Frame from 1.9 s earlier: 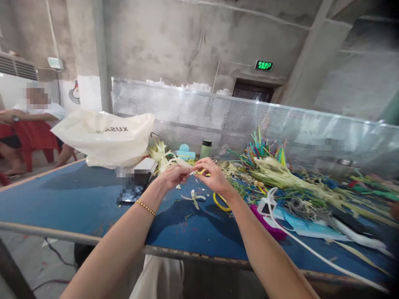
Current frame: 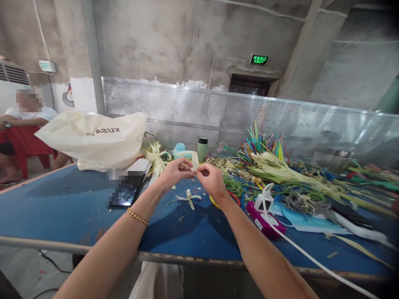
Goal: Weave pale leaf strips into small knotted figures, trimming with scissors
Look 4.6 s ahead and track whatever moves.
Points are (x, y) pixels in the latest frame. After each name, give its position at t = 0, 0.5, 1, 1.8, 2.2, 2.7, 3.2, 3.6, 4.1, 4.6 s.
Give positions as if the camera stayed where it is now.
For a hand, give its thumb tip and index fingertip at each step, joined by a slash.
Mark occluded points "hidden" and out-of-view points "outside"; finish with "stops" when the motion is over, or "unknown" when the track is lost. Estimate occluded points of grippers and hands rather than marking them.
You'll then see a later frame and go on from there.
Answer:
pale leaf strip: (194, 160) (194, 161) (196, 163) (188, 170) (184, 164) (188, 162) (196, 170) (204, 167) (208, 167) (208, 167)
left hand: (196, 174)/(192, 169) (194, 169)/(190, 171) (193, 172)/(189, 172) (194, 175)/(191, 175) (188, 173)/(186, 172) (189, 173)/(189, 174) (192, 176)/(192, 178) (197, 181)/(196, 177) (198, 175)/(196, 179) (197, 175)/(195, 180)

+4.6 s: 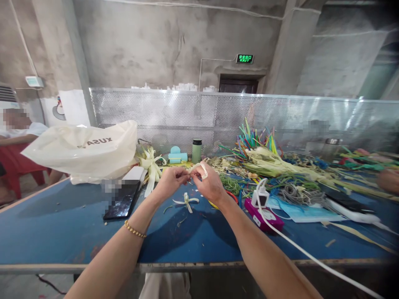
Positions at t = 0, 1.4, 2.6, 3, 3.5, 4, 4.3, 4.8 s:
pale leaf strip: (201, 169) (189, 165) (189, 167) (190, 165) (187, 164) (191, 168) (192, 168) (185, 174)
left hand: (191, 178)/(189, 183) (190, 174)/(189, 179) (190, 177)/(188, 184) (192, 177)/(189, 182) (190, 173)/(187, 177) (191, 176)/(187, 176) (192, 177)/(190, 173) (191, 183)/(187, 185)

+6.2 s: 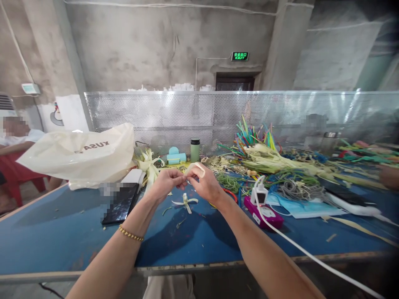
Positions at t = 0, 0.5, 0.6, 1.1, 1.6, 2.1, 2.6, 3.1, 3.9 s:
pale leaf strip: (196, 169) (186, 164) (186, 167) (182, 166) (187, 167) (194, 166) (187, 164) (188, 166) (184, 166)
left hand: (190, 179)/(186, 183) (186, 174)/(183, 178) (187, 174)/(183, 179) (184, 176)/(180, 180) (185, 176)/(181, 183) (191, 178)/(187, 181) (184, 171)/(181, 176) (188, 173)/(186, 178) (184, 174)/(183, 177)

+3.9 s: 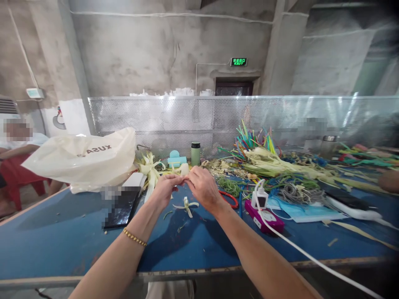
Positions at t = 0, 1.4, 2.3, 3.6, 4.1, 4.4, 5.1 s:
right hand: (185, 178)/(187, 181) (189, 173)/(189, 179) (191, 174)/(190, 176) (191, 180)/(191, 183) (191, 174)/(194, 182) (185, 178)/(191, 186) (211, 175)/(213, 182)

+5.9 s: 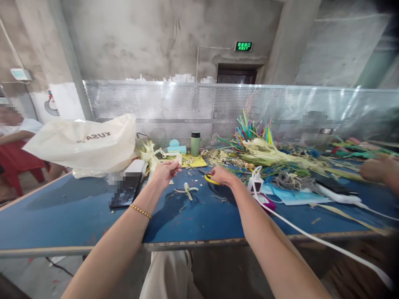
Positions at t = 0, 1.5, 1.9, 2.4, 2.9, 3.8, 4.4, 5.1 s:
pale leaf strip: (178, 158) (178, 155) (187, 174) (187, 174) (187, 174) (187, 174) (187, 174) hidden
yellow-handled scissors: (209, 178) (200, 172) (201, 175) (214, 183) (216, 184) (219, 185) stops
small knotted leaf figure: (187, 190) (187, 190) (187, 190) (187, 190) (187, 190) (189, 151) (192, 159) (194, 168)
left hand: (181, 162)/(178, 165) (180, 160)/(177, 164) (180, 161)/(176, 165) (186, 163)/(182, 166) (188, 171)/(187, 173) (189, 167)/(191, 159) (192, 165)/(185, 166) (196, 171)/(197, 169)
right hand: (211, 180)/(210, 179) (188, 176)/(193, 172) (191, 177)/(197, 175) (204, 172)/(205, 171) (193, 165)/(192, 166) (202, 158)/(202, 158) (200, 159)/(199, 160) (197, 170)/(198, 173)

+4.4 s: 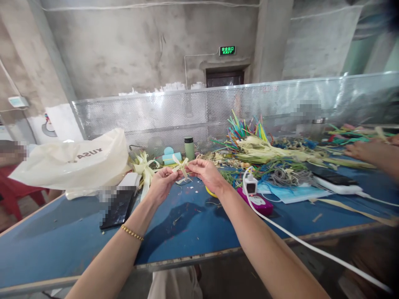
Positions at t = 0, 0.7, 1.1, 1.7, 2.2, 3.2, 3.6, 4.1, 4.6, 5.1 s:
small knotted leaf figure: (181, 166) (183, 176) (183, 175) (182, 175) (184, 176) (181, 174) (182, 174) (182, 173) (185, 171) (186, 172)
left hand: (180, 173)/(175, 175) (185, 179)/(187, 176) (185, 181)/(183, 179) (185, 179)/(185, 178) (185, 179)/(185, 182) (186, 178)/(184, 177) (185, 178)/(184, 177) (184, 178)/(183, 178) (185, 177)/(185, 180) (187, 180)/(188, 179)
right hand: (188, 166)/(189, 167) (185, 178)/(187, 181) (185, 177)/(187, 177) (182, 173)/(184, 172) (188, 163)/(190, 164) (184, 175)/(183, 176) (183, 176)/(185, 175) (181, 172)/(184, 174) (186, 170)/(189, 174) (187, 169)/(190, 173)

